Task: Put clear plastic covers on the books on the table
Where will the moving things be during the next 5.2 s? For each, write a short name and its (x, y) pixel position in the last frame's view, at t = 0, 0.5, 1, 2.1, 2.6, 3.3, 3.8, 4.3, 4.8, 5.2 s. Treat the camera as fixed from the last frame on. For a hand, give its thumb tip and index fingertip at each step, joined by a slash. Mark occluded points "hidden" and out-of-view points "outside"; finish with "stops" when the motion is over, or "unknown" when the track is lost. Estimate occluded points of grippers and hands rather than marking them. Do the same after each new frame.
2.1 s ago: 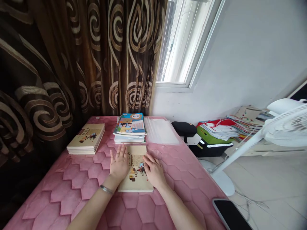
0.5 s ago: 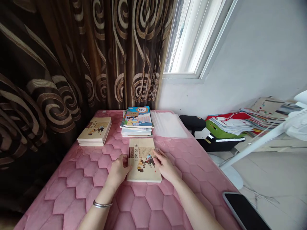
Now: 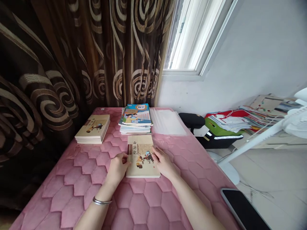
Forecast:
left hand: (128, 162)/(130, 159) (128, 159)/(131, 159) (129, 158)/(134, 159) (129, 172)/(131, 165) (126, 173)/(132, 164) (140, 172)/(140, 166) (129, 172)/(131, 166) (129, 174)/(132, 162) (133, 175)/(134, 156) (118, 164)/(119, 148)
right hand: (154, 154)/(150, 146) (154, 155)/(151, 146) (154, 153)/(150, 146) (157, 173)/(155, 167) (162, 173)/(155, 167) (145, 173)/(147, 169) (159, 174)/(157, 167) (160, 175)/(158, 167) (143, 135)/(143, 133) (149, 140)/(153, 143)

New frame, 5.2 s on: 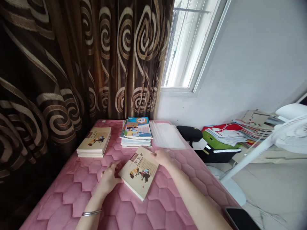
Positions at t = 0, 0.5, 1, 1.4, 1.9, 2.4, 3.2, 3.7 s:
beige illustrated paperback book: (141, 171) (143, 165) stops
left hand: (120, 179)/(121, 162) (121, 168)/(122, 161) (128, 175)/(126, 162) (138, 179)/(139, 172) (136, 177)/(137, 172) (125, 177)/(127, 171) (141, 177)/(142, 173) (130, 177)/(132, 171)
right hand: (151, 154)/(154, 157) (161, 164)/(163, 173) (162, 163)/(163, 172) (156, 169)/(156, 170) (150, 175)/(152, 174) (164, 175)/(159, 170) (144, 178)/(148, 174) (158, 176)/(158, 171)

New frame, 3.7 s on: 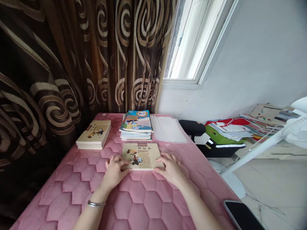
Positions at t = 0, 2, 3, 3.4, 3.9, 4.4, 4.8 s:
left hand: (128, 169)/(130, 163) (129, 163)/(130, 159) (136, 178)/(131, 158) (137, 178)/(132, 161) (126, 179)/(130, 164) (130, 182)/(133, 167) (137, 179)/(137, 173)
right hand: (156, 168)/(156, 163) (151, 155)/(156, 160) (151, 169)/(150, 165) (142, 178)/(144, 170) (154, 177)/(152, 172) (152, 178)/(150, 173) (142, 178)/(144, 173)

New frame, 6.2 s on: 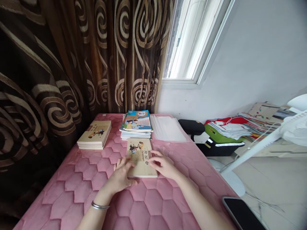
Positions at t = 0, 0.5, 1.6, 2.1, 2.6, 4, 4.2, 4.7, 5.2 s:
left hand: (133, 182)/(135, 167) (131, 178)/(134, 167) (122, 158)/(120, 149) (134, 168)/(134, 160) (136, 167)/(139, 165) (136, 166)/(135, 165) (140, 167)/(139, 166) (125, 167)/(126, 163) (124, 166)/(125, 162)
right hand: (151, 163)/(148, 161) (142, 140)/(144, 141) (160, 155)/(161, 163) (160, 155)/(160, 159) (141, 167)/(143, 166) (152, 166)/(152, 166) (143, 166)/(145, 165) (158, 167)/(155, 164) (160, 163)/(157, 164)

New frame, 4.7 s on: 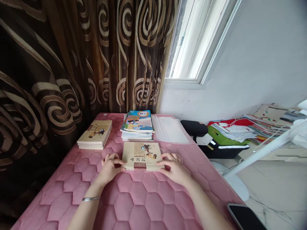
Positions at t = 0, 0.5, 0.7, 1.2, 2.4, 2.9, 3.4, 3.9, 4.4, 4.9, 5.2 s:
beige illustrated paperback book: (141, 156) (142, 156) (142, 155) (142, 159) (143, 164) (143, 163) (144, 163) (143, 160) stops
left hand: (125, 168)/(126, 164) (124, 168)/(126, 164) (124, 168)/(126, 163) (119, 164)/(122, 159) (131, 158)/(134, 158) (132, 160)/(136, 159) (132, 160)/(133, 160) (131, 160)/(130, 153) (155, 176)/(158, 176) (152, 169)/(154, 175) (152, 168)/(154, 174)
right hand: (160, 169)/(156, 166) (161, 166)/(159, 166) (152, 156)/(152, 157) (143, 152)/(147, 149) (154, 157)/(153, 161) (154, 157)/(153, 161) (155, 156)/(153, 160) (151, 157)/(151, 160) (158, 160)/(158, 167) (162, 179)/(158, 177) (161, 177)/(158, 182)

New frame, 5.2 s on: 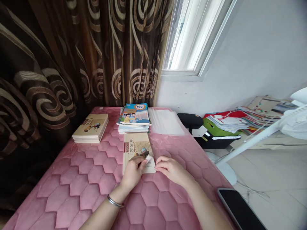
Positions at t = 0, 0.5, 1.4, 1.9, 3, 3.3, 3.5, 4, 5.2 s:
left hand: (147, 159)/(149, 165) (151, 167)/(152, 164) (148, 161)/(149, 166) stops
right hand: (156, 167)/(153, 172) (155, 160)/(152, 165) (152, 158)/(152, 161) (152, 158)/(153, 162) (153, 161)/(157, 165) (153, 160)/(155, 164) (153, 159)/(154, 163) (152, 159)/(154, 162) (154, 167)/(157, 170)

